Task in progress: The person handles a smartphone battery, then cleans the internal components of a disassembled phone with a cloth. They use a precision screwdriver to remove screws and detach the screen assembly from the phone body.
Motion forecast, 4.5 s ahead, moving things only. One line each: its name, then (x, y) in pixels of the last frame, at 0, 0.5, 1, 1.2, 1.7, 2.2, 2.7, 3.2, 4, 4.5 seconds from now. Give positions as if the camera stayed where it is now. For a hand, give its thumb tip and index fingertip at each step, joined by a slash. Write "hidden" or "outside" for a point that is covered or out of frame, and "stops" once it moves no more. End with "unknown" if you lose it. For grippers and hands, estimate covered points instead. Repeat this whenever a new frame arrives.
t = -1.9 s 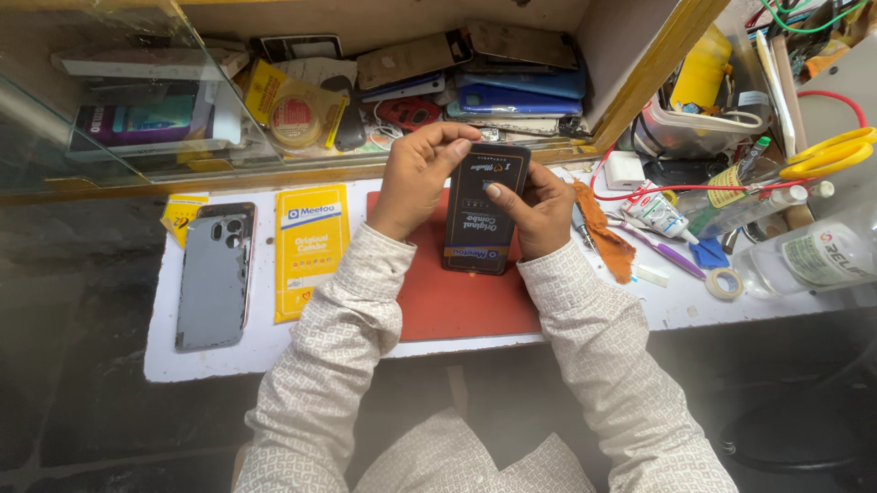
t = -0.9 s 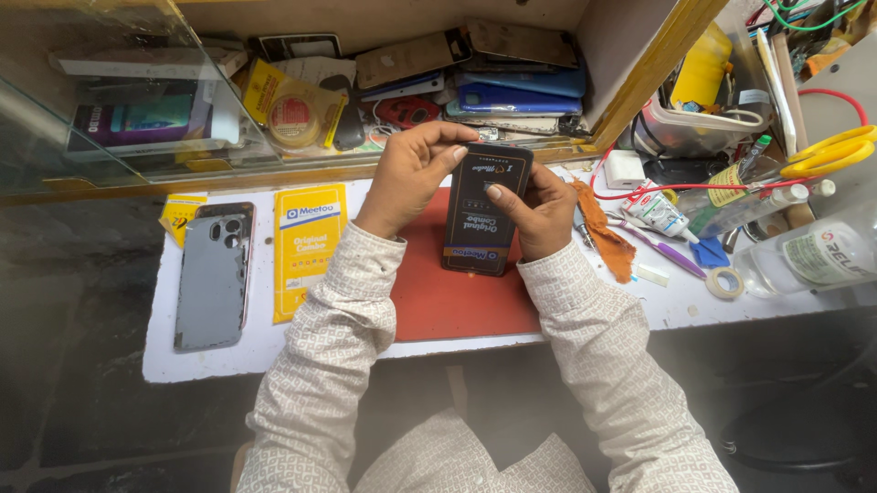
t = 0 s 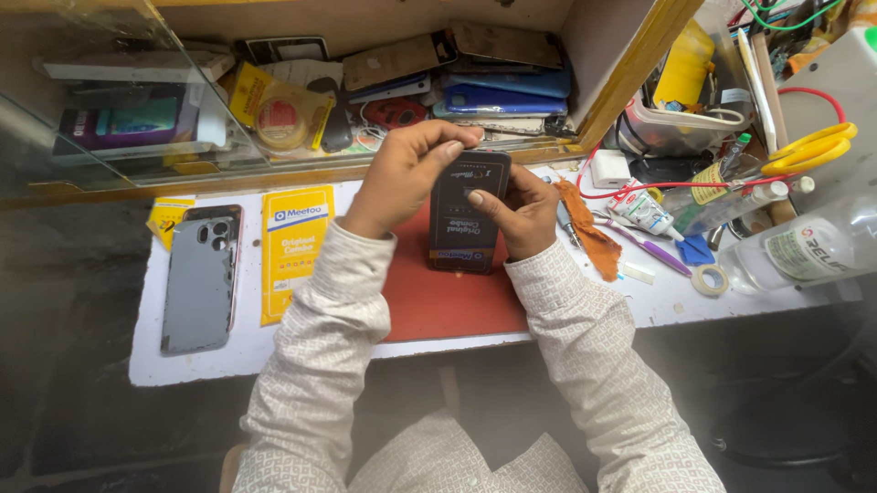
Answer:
black smartphone with printed screen film: (469, 214) (469, 215) (465, 216) (464, 214) (464, 215) (471, 210) (475, 185) (469, 214) (470, 225) (465, 216)
left hand: (460, 143)/(478, 136) (475, 152)/(485, 144) (470, 153)/(485, 137) (444, 163)/(471, 134) (504, 152)/(490, 129) (682, 474)/(749, 482) (497, 319)/(491, 254) (450, 156)/(465, 138) (514, 165)/(494, 161) (466, 164)/(494, 161)

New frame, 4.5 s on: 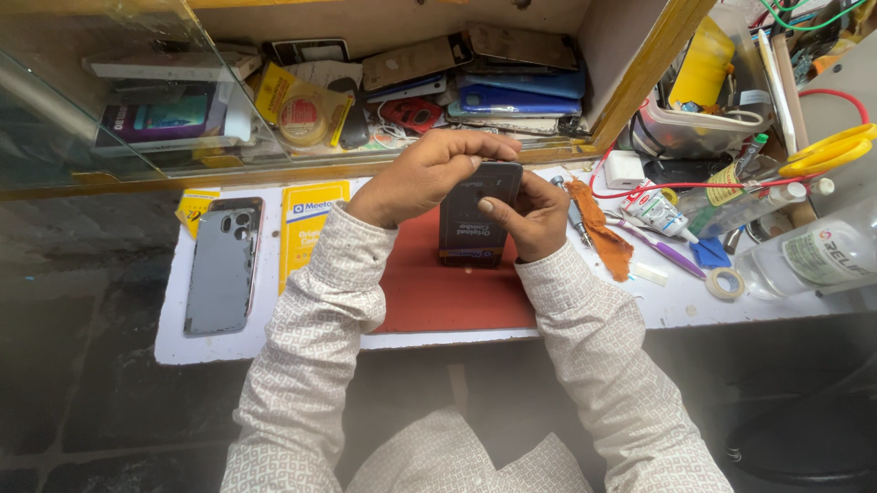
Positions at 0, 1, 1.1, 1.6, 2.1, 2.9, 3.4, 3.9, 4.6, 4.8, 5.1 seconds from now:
black smartphone with printed screen film: (478, 215) (483, 228) (478, 224) (478, 226) (455, 203) (462, 234) (468, 229) (484, 229) stops
left hand: (480, 164)/(508, 161) (522, 157)/(505, 163) (510, 157)/(507, 157) (518, 193)/(502, 162) (445, 160)/(440, 152) (443, 215)/(444, 217) (470, 234)/(462, 210) (466, 226)/(465, 205) (467, 232)/(465, 213) stops
right hand: (484, 205)/(489, 173) (486, 207)/(490, 174) (483, 205)/(487, 173) (489, 204)/(492, 172) (470, 215)/(467, 188) (490, 234)/(487, 209) (490, 236)/(485, 211) (544, 213)/(543, 204) (487, 219)/(517, 199) (536, 217)/(554, 199) (558, 212)/(567, 197)

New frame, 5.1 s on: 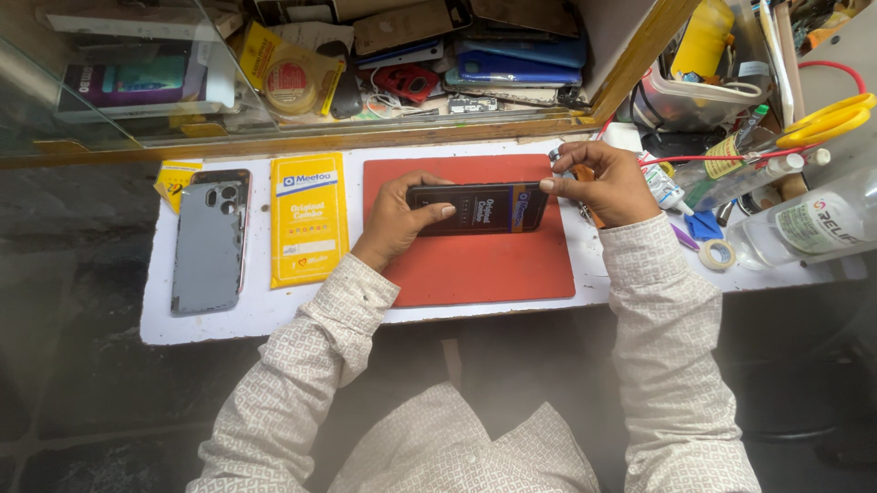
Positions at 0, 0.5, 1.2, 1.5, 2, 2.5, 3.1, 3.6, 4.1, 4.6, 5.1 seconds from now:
left hand: (457, 206)/(456, 188) (458, 205)/(453, 186) (455, 204)/(450, 184) (457, 205)/(454, 184) (460, 204)/(455, 185) (460, 201)/(459, 181) (458, 200)/(455, 178) (458, 203)/(455, 182) (450, 201)/(450, 181) (460, 215)/(459, 195) (455, 196)/(443, 144)
right hand: (551, 187)/(560, 173) (464, 190)/(496, 160) (464, 188)/(499, 158) (501, 182)/(539, 148) (434, 191)/(479, 137) (516, 184)/(557, 144) (488, 227)/(526, 169) (472, 230)/(521, 170) (390, 279)/(430, 193) (473, 185)/(527, 109) (323, 168)/(352, 76)

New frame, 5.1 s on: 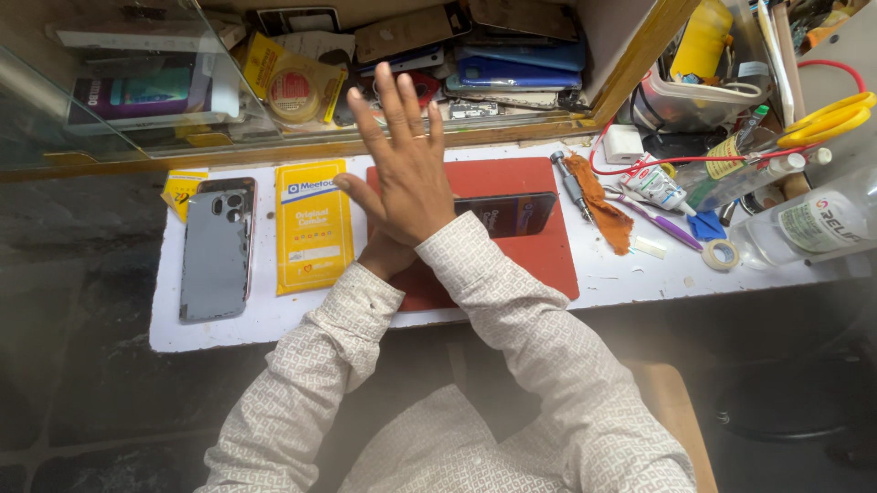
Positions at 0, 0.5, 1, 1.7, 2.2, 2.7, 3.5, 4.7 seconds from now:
left hand: (457, 200)/(445, 148) (465, 213)/(463, 193) (452, 201)/(444, 161) (462, 201)/(458, 181) (464, 201)/(461, 182) (466, 203)/(464, 180) (463, 201)/(460, 181) (462, 209)/(459, 187)
right hand: (327, 174)/(354, 83) (488, 136)/(520, 66) (361, 154)/(370, 93) (491, 182)/(497, 185) (477, 180)/(489, 181) (437, 184)/(463, 179) (493, 181)/(493, 177) (504, 183)/(511, 185)

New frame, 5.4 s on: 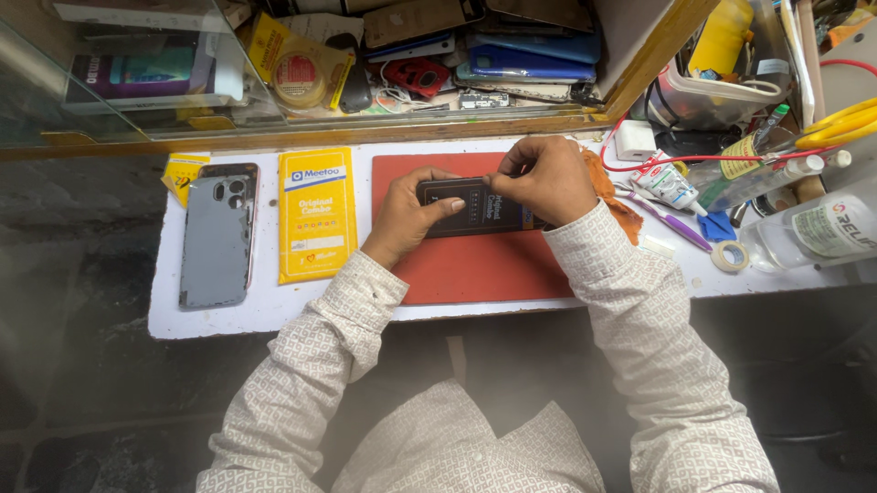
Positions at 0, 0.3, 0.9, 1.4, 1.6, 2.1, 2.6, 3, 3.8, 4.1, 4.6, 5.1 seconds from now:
black smartphone with printed screen film: (484, 207) (484, 207) (476, 221) (485, 208) (488, 207) (482, 212) (484, 209) (484, 208) (486, 208) (474, 189) (473, 160) (480, 179)
left hand: (471, 198)/(466, 177) (471, 198)/(466, 178) (469, 197)/(470, 176) (470, 203)/(468, 180) (470, 203)/(469, 183) (467, 206)/(464, 185) (466, 206)/(465, 186) (465, 205)/(464, 187) (467, 206)/(465, 187) (450, 184)/(445, 165) (430, 174)/(425, 152) (461, 178)/(439, 128)
right hand: (497, 180)/(508, 176) (491, 180)/(507, 177) (438, 183)/(461, 173) (464, 185)/(495, 165) (529, 182)/(551, 167) (458, 193)/(492, 156) (506, 188)/(543, 141) (496, 191)/(536, 142) (549, 182)/(599, 123) (577, 171)/(593, 153) (479, 181)/(481, 161) (490, 192)/(490, 174)

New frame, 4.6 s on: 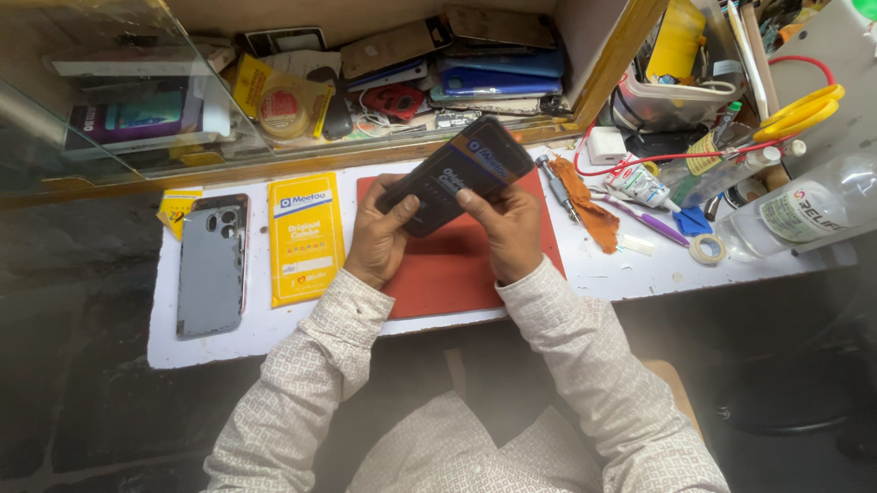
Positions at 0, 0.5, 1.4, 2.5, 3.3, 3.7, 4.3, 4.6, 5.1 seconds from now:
black smartphone with printed screen film: (456, 175) (464, 193) (464, 183) (462, 184) (464, 185) (463, 186) (464, 186) (462, 187) (458, 192)
left hand: (416, 192)/(409, 171) (444, 193)/(420, 148) (430, 125)/(459, 126) (432, 123)/(445, 124) (437, 131)/(448, 124) (411, 117)/(444, 128) (436, 129)/(447, 126) (463, 142)/(444, 136) (492, 150)/(491, 140)

